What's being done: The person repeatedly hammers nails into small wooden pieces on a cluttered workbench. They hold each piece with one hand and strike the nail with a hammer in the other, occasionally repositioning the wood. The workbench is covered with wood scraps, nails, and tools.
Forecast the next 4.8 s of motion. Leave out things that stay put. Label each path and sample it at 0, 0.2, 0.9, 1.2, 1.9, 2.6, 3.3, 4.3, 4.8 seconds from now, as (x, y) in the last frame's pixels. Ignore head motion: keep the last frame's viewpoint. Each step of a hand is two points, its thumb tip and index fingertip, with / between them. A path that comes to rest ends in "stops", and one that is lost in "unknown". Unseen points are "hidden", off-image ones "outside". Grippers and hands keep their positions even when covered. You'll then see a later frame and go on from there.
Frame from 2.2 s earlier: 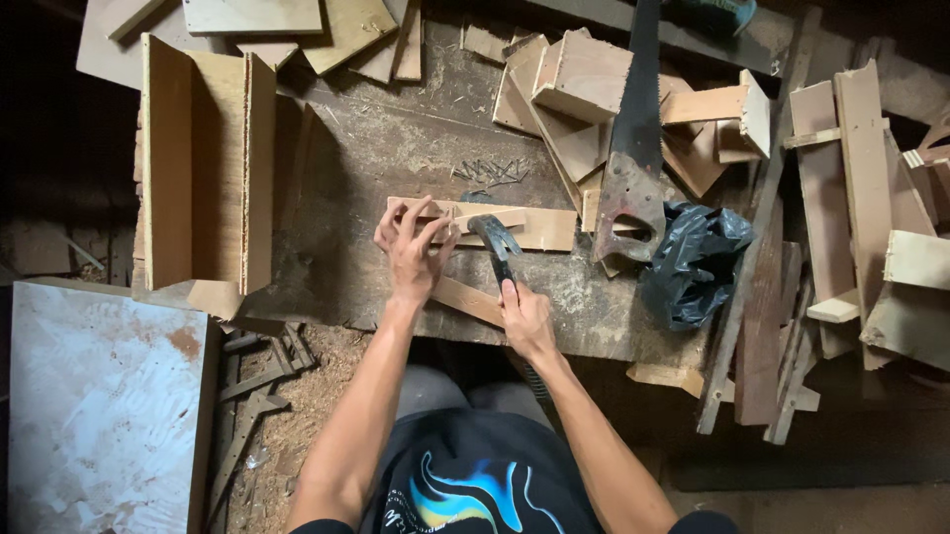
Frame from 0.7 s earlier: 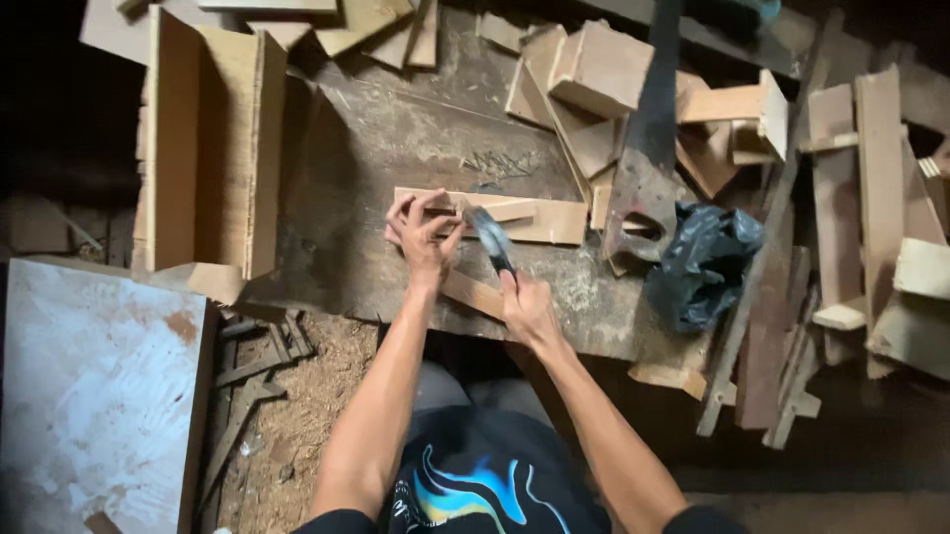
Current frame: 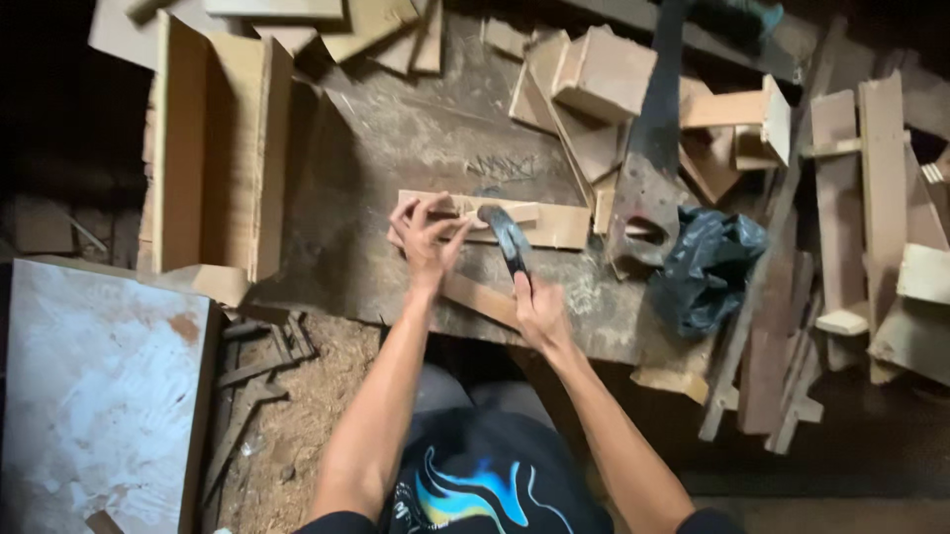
light wooden plank with small strip attached: (491, 221) (493, 223) (496, 223) (497, 220) (493, 223) (490, 219) (490, 220) (500, 230) (504, 236)
left hand: (467, 230)/(460, 226) (469, 230)/(462, 219) (467, 232)/(462, 225) (465, 232)/(463, 227) (468, 231)/(460, 228) (465, 231)/(461, 224) (463, 232)/(459, 222) (473, 236)/(473, 223) (476, 239)/(480, 229)
right hand: (517, 275)/(515, 291) (518, 277)/(516, 298) (508, 276)/(510, 282) (510, 276)/(512, 286) (513, 282)/(511, 298) (513, 274)/(514, 286) (519, 281)/(515, 301) (517, 285)/(508, 302) (510, 295)/(494, 313)

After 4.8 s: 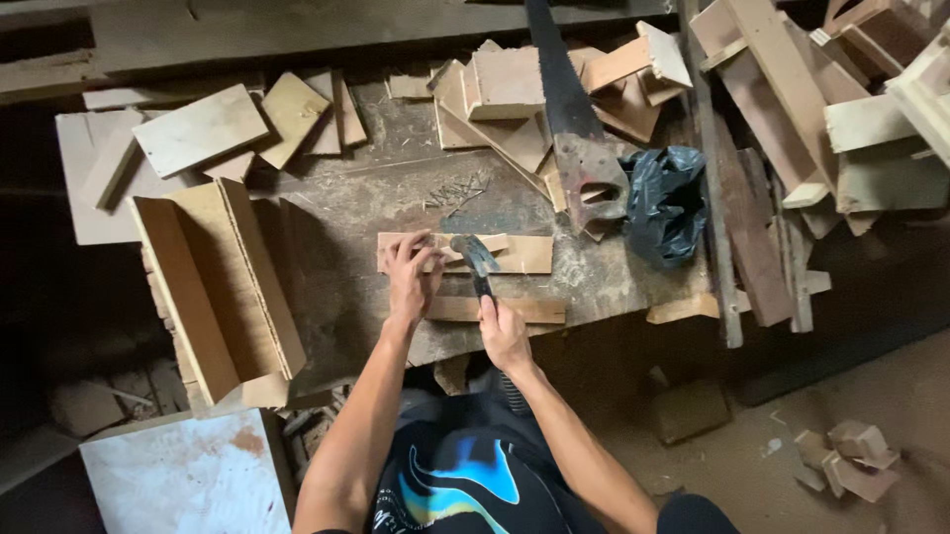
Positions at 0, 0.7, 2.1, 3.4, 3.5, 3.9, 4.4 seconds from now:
claw hammer with black handle: (479, 268) (479, 275) (472, 271) (464, 274) (464, 273) (461, 271) (454, 278)
left hand: (441, 264)/(440, 255) (433, 264)/(431, 255) (435, 260)/(430, 252) (432, 259)/(417, 244) (431, 259)/(419, 245) (430, 264)/(426, 253) (433, 264)/(427, 257)
right hand: (486, 299)/(481, 319) (486, 304)/(482, 324) (480, 300)/(476, 323) (473, 302)/(471, 323) (473, 302)/(472, 324) (471, 300)/(471, 320) (465, 306)/(468, 317)

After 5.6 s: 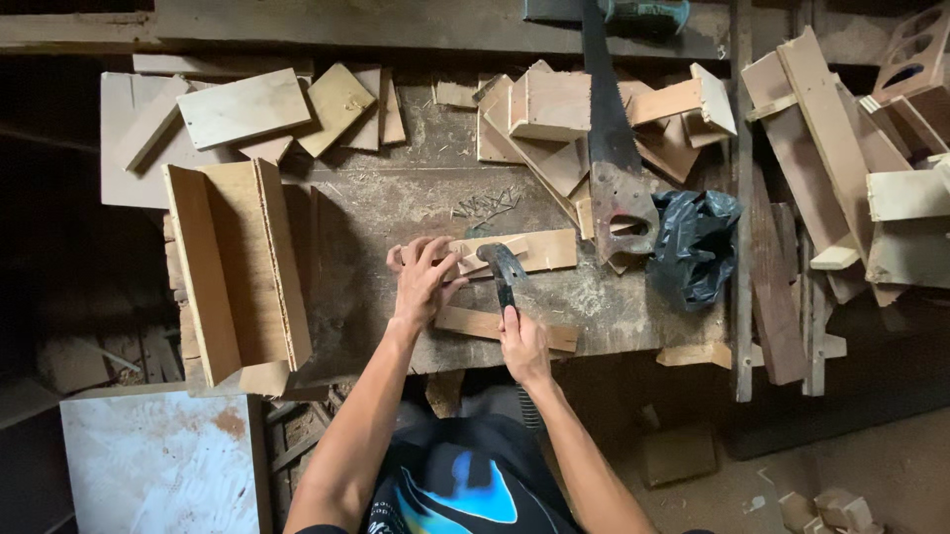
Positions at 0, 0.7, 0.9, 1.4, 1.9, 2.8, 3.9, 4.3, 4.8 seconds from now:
claw hammer with black handle: (502, 276) (503, 271) (494, 267) (486, 268) (463, 270) (464, 275) (467, 261) stops
light wooden plank with small strip attached: (487, 255) (479, 243) (471, 234) stops
left hand: (464, 284)/(460, 257) (456, 273)/(451, 248) (445, 263)/(436, 240) (444, 253)/(440, 225) (442, 258)/(423, 218) (441, 259)/(423, 221) (449, 253)/(424, 223) stops
right hand: (509, 308)/(501, 330) (508, 303)/(499, 327) (500, 301)/(494, 324) (492, 301)/(487, 323) (477, 297)/(485, 311) (482, 300)/(484, 295) (482, 292)/(490, 309) (483, 290)/(489, 299) (484, 286)/(487, 298)

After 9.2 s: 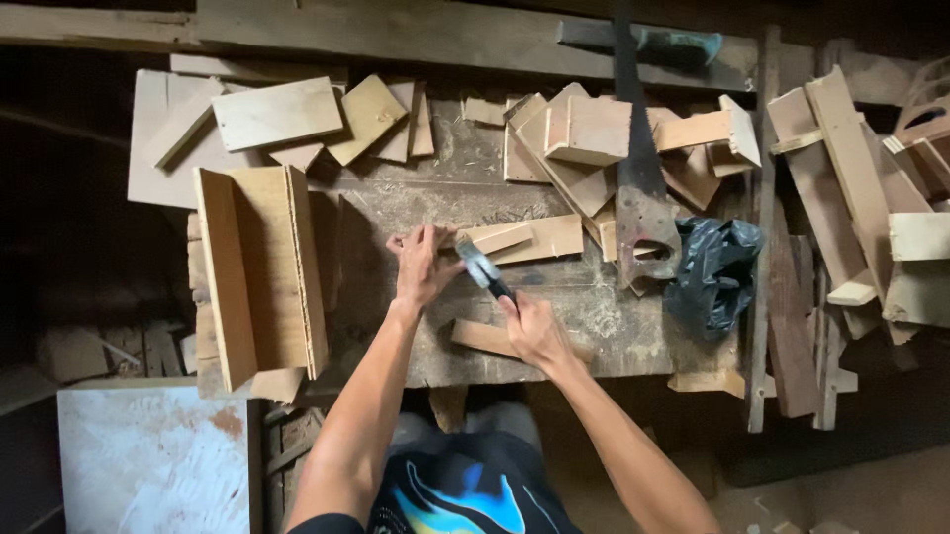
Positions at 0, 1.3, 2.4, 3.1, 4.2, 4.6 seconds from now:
claw hammer with black handle: (482, 270) (506, 268) (484, 268) (483, 266) (495, 280) (475, 275)
left hand: (464, 264)/(446, 225) (460, 254)/(415, 220) (465, 260)/(448, 224) stops

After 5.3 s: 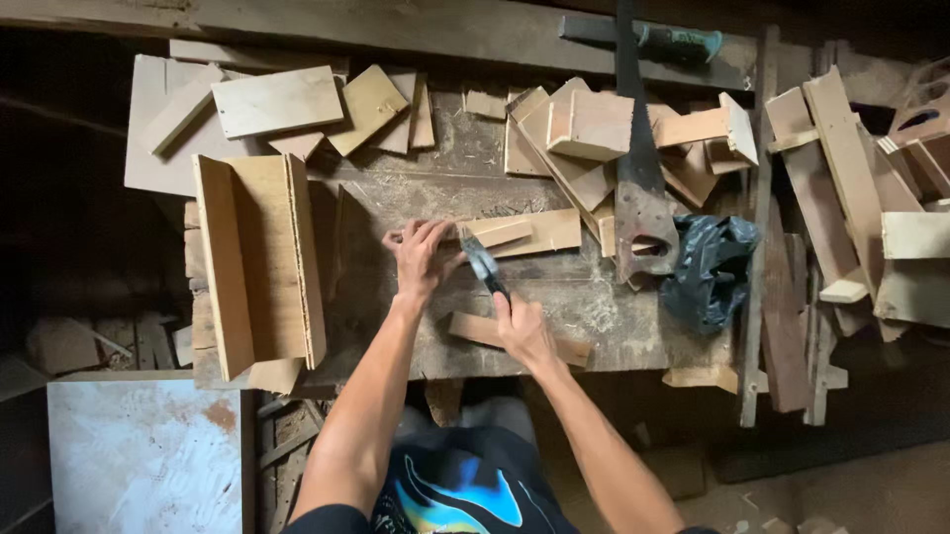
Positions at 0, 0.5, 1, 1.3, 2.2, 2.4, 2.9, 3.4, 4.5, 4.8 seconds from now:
claw hammer with black handle: (482, 266) (492, 269) (502, 264) (510, 271) (487, 265) (490, 266) (484, 267) (486, 266) (530, 271) (519, 273)
right hand: (500, 300)/(503, 309) (507, 299)/(511, 309) (509, 294)/(513, 317) (518, 301)/(516, 320) (503, 299)/(503, 307) (504, 295)/(503, 304) (501, 296)/(503, 308) (502, 296)/(506, 305) (535, 304)/(520, 326) (526, 306)/(514, 328)

